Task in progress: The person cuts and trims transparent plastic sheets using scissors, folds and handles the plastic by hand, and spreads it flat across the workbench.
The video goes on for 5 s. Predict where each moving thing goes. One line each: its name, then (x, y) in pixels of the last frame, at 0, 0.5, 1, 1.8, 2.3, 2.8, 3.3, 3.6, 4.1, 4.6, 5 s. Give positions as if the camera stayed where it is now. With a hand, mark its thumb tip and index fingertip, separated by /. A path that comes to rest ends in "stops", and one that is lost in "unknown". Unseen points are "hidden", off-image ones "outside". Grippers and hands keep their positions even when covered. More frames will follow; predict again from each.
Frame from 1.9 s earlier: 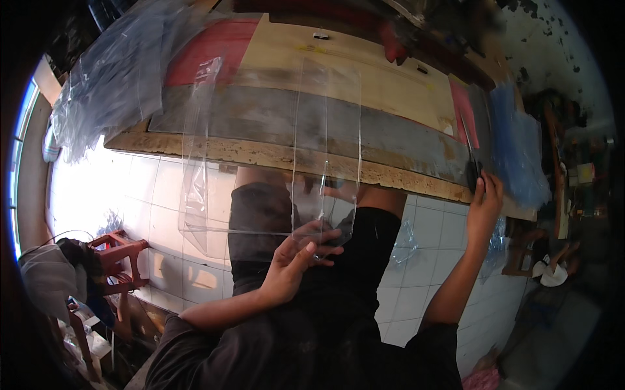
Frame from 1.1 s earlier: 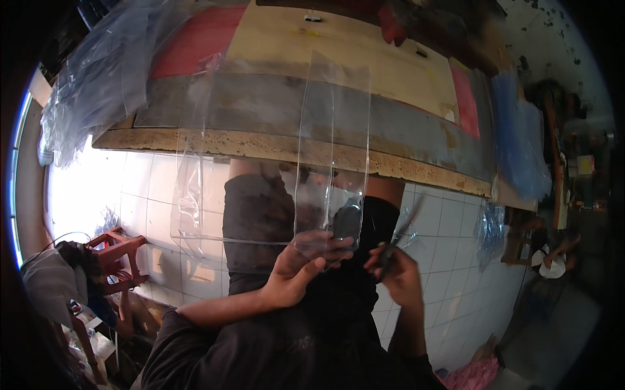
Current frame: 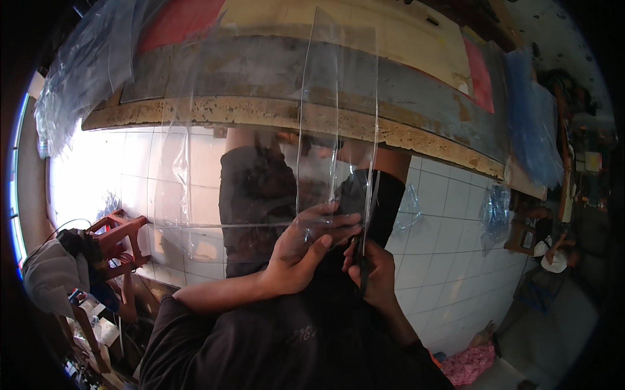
clear plastic bag: (271, 136) (270, 139) (270, 139) (269, 140) (269, 140) (269, 140) (268, 139) (268, 139) (266, 140) (276, 152) (278, 151)
black-handled scissors: (364, 240) (367, 241) (370, 239) (369, 240) (368, 241) (367, 240) (366, 239) (365, 239) (367, 242) (379, 224) (378, 224)
right hand: (341, 269)/(349, 255) (344, 268)/(351, 261) (348, 268)/(357, 258) (345, 267)/(352, 262) (346, 267)/(351, 262) (346, 265)/(350, 262) (345, 263)/(349, 262) (346, 264)/(348, 261) (347, 274)/(348, 255) (356, 252)/(359, 235) (354, 253)/(359, 238)

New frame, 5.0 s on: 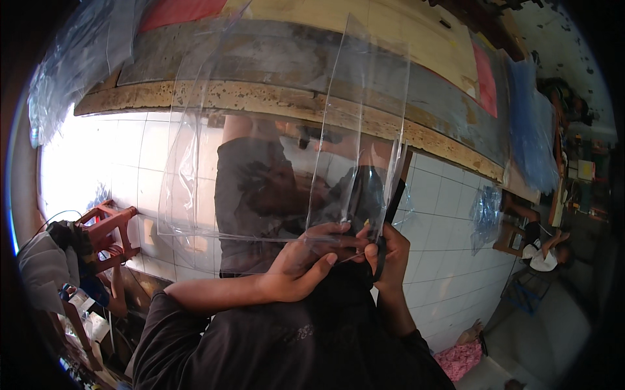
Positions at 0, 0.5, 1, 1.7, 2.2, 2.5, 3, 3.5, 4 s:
clear plastic bag: (283, 142) (284, 143) (283, 143) (284, 142) (283, 143) (281, 145) (292, 159) (286, 150) (288, 145)
black-handled scissors: (384, 220) (384, 219) (383, 218) (383, 216) (391, 221) (399, 208) (399, 202) (417, 233) (380, 223)
left hand: (335, 257)/(350, 237) (334, 257)/(341, 226) (333, 254)/(345, 225) (334, 253)/(346, 224) (334, 256)/(346, 226) (336, 272)/(345, 236) (345, 93)/(351, 33) (370, 78)/(349, 68) (369, 74)/(350, 65)
right hand: (361, 249)/(363, 234) (364, 245)/(363, 237) (362, 242)/(363, 240) (361, 240)/(363, 241) (367, 247)/(362, 235) (363, 225)/(368, 213) (359, 234)/(366, 220) (397, 271)/(401, 224) (362, 261)/(382, 227)

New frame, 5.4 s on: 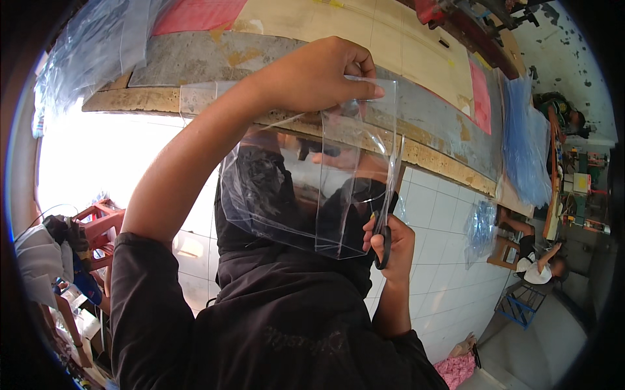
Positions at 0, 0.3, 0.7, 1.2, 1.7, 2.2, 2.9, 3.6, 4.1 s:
black-handled scissors: (385, 210) (384, 210) (385, 207) (387, 208) (391, 197) (393, 191) (394, 189) (395, 186) (399, 166)
left hand: (382, 94)/(363, 88) (381, 94)/(362, 89) (384, 94)/(365, 90) (388, 95)/(366, 90) (389, 95)/(368, 88) (387, 94)/(368, 86) (387, 94)/(369, 86) (387, 95)/(372, 93) (387, 100)/(375, 102)
right hand: (366, 240)/(368, 228) (364, 236)/(367, 230) (365, 233)/(368, 231) (373, 240)/(369, 226) (363, 223)/(377, 216) (368, 212)/(383, 213) (375, 212)/(381, 212) (365, 211)/(393, 208) (373, 184)/(396, 192)

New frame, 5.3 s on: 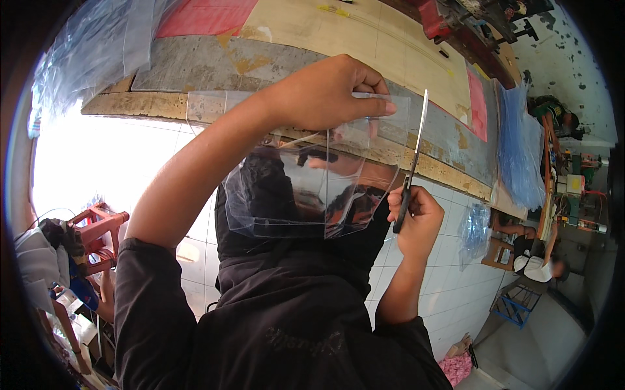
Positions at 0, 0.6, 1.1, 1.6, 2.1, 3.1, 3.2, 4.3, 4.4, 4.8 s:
clear plastic bag: (307, 165) (307, 165) (307, 164) (307, 166) (312, 165) (312, 173) (321, 182) (353, 196) (354, 195) (352, 188)
black-handled scissors: (410, 175) (403, 172) (405, 169) (467, 173) (465, 155) stops
left hand: (393, 110)/(380, 111) (393, 112)/(380, 114) (392, 112)/(378, 114) (391, 110)/(376, 112) (388, 104)/(375, 100) (367, 65)/(362, 60) (349, 112)/(357, 48) (266, 81)/(263, 109) (268, 76)/(265, 104) (275, 72)/(272, 98)
right hand: (386, 193)/(396, 198) (381, 190)/(396, 193) (386, 187)/(394, 190) (455, 196)/(461, 189) (472, 172)/(476, 167) (369, 215)/(375, 210) (388, 212)/(389, 209) (438, 192)/(425, 191) (439, 190)/(425, 188) (436, 181)/(423, 183)

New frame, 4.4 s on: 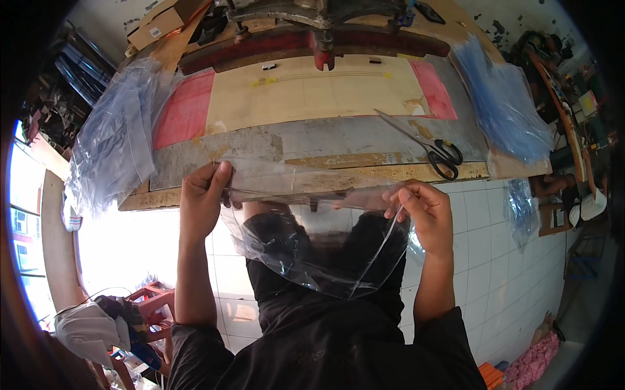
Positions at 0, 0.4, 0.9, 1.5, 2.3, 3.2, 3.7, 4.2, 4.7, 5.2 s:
clear plastic bag: (318, 225) (318, 220) (316, 220) (315, 223) (252, 195) (247, 227) (243, 219) (261, 252) (273, 247) (269, 247)
left hand: (226, 162)/(237, 179) (230, 157)/(240, 173) (225, 153)/(231, 178) (216, 150)/(230, 170) (225, 112)/(213, 94) (306, 206)/(294, 158) (340, 343)/(339, 323) (279, 217)/(334, 210) (277, 235)/(324, 230) (305, 243)/(312, 244)
right hand: (403, 193)/(393, 196) (402, 185)/(393, 191) (412, 177)/(397, 203) (424, 179)/(400, 207) (361, 217)/(345, 227) (344, 245)/(327, 259) (336, 237)/(321, 235) (358, 249)/(346, 258) (369, 265)/(357, 266) (370, 263)/(358, 261)

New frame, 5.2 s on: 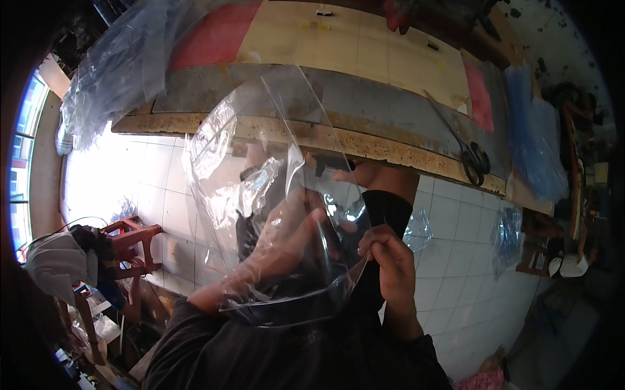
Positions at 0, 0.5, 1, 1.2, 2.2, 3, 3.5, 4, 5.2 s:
clear plastic bag: (275, 203) (270, 201) (267, 200) (268, 199) (269, 199) (267, 198) (265, 197) stops
black-handled scissors: (463, 146) (462, 146) (446, 198) (406, 238) (381, 251) (383, 247) stops
left hand: (321, 207)/(323, 210) (285, 178)/(302, 179) (289, 176)/(301, 180) (285, 174)/(300, 182) (283, 170)/(304, 175) (275, 168)/(302, 167) (286, 176)/(302, 179) (281, 172)/(303, 176) (278, 167)/(302, 174)
right hand: (379, 245)/(367, 241) (470, 166)/(477, 153) (444, 228)/(443, 212) (388, 285)/(386, 257) (376, 299)/(380, 274) (373, 293)/(385, 280) (376, 288)/(385, 277) (376, 287)/(377, 270) (368, 292)/(384, 276)

